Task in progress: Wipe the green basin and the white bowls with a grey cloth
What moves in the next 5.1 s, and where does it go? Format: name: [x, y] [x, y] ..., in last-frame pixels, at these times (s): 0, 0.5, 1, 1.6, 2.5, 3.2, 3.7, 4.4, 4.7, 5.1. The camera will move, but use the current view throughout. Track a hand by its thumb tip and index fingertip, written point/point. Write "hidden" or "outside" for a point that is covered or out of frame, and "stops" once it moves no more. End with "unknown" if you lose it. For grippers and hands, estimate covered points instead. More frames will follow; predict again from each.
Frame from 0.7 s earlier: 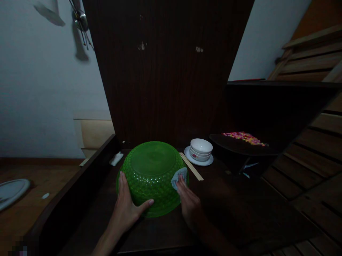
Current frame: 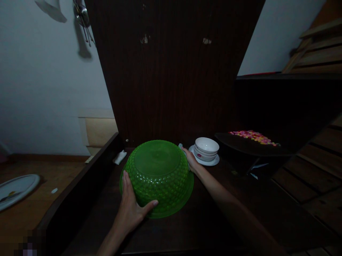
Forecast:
grey cloth: [182, 148] [191, 165] [171, 200] [157, 206] [187, 157] [178, 185] [171, 200] [184, 152] [177, 146] [189, 160]
left hand: [153, 198]/[125, 173] [154, 197]/[125, 172] [153, 197]/[125, 172] [151, 197]/[125, 172] [150, 197]/[125, 172] [149, 198]/[124, 172] [148, 197]/[123, 171] [137, 196]/[119, 166] [137, 196]/[119, 166] [135, 198]/[126, 160]
right hand: [181, 146]/[176, 152] [188, 167]/[184, 174] [166, 214]/[160, 206] [160, 204]/[157, 206] [188, 155]/[188, 157] [171, 196]/[170, 200] [172, 198]/[174, 201] [188, 149]/[191, 152] [176, 146]/[171, 149] [188, 153]/[182, 152]

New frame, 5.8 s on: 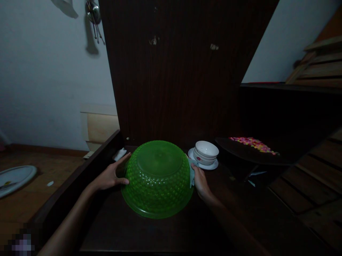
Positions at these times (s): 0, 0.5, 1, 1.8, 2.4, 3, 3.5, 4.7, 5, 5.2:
grey cloth: [191, 172] [189, 151] [183, 151] [183, 175] [183, 148] [188, 159] [187, 186] [173, 176] [162, 198] [173, 191]
left hand: [131, 181]/[132, 153] [140, 192]/[125, 162] [152, 197]/[127, 166] unknown
right hand: [192, 163]/[185, 164] [186, 146]/[183, 148] [183, 153]/[178, 150] [181, 188]/[183, 172] [178, 146]/[176, 150] [185, 160]/[188, 168] [184, 202]/[178, 189] [169, 186]/[167, 187] [157, 216]/[155, 213] [173, 201]/[173, 204]

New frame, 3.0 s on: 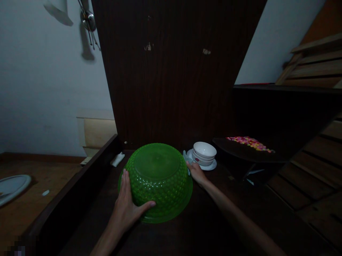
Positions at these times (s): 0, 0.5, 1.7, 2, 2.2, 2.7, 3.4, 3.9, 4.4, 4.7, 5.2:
grey cloth: [186, 161] [187, 188] [172, 178] [162, 202] [173, 194] [193, 156] [178, 150] [190, 164] [189, 177] [190, 173] [177, 146]
left hand: [150, 199]/[126, 171] [150, 198]/[126, 170] [150, 200]/[126, 172] [149, 200]/[126, 172] [149, 200]/[126, 171] [142, 200]/[122, 167] [149, 197]/[120, 172] unknown
right hand: [184, 161]/[187, 170] [184, 205]/[179, 192] [168, 189]/[167, 190] [157, 220]/[155, 217] [174, 204]/[174, 207] [195, 153]/[198, 157] [174, 147]/[172, 154] [187, 156]/[188, 166] [187, 164]/[186, 175] [188, 161]/[189, 171] [175, 143]/[174, 147]

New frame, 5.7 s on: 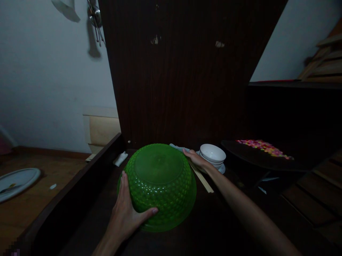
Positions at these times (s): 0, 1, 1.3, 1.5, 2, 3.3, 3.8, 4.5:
grey cloth: [179, 149] [184, 189] [188, 170] [188, 161] [183, 152] [182, 204] [189, 206] [178, 196]
right hand: [182, 149]/[177, 155] [182, 204]/[188, 187] [187, 177]/[187, 166] [188, 157]/[181, 161] [184, 152]/[185, 164] [175, 225]/[172, 207] [195, 195]/[192, 207] [176, 213]/[168, 207]

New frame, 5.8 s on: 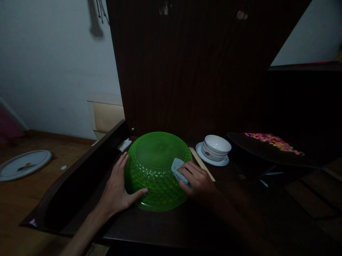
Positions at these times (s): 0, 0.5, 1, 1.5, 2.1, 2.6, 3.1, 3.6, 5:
grey cloth: [179, 170] [179, 173] [178, 192] [200, 178] [178, 182] [169, 203] [207, 170] [178, 190] [182, 167]
left hand: [144, 187]/[129, 156] [156, 216]/[163, 216] [153, 216]/[155, 221] [144, 222]/[144, 222] [148, 173]/[131, 150] [147, 169]/[133, 147] [153, 176]/[139, 149] unknown
right hand: [180, 176]/[176, 173] [179, 180]/[174, 177] [179, 208]/[172, 210] [204, 169]/[202, 173] [173, 198]/[170, 200] [168, 219]/[163, 222] [210, 167]/[206, 167] [177, 207]/[174, 210] [185, 182]/[175, 168]

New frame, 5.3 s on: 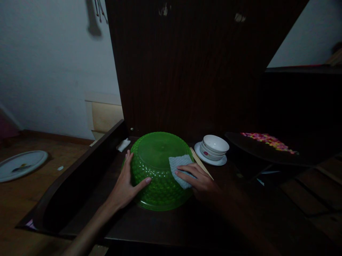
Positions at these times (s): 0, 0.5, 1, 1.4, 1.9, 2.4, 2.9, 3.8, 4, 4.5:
grey cloth: [181, 169] [179, 159] [177, 157] [178, 163] [181, 201] [171, 203] [179, 176] [175, 204] [172, 205] [160, 207]
right hand: [190, 178]/[174, 173] [180, 159]/[176, 154] [178, 167]/[173, 158] [188, 171]/[174, 165] [193, 210]/[177, 206] [182, 202]/[172, 199] [186, 192]/[174, 183] [178, 211]/[172, 211] [178, 215]/[172, 215] [167, 201]/[162, 202]

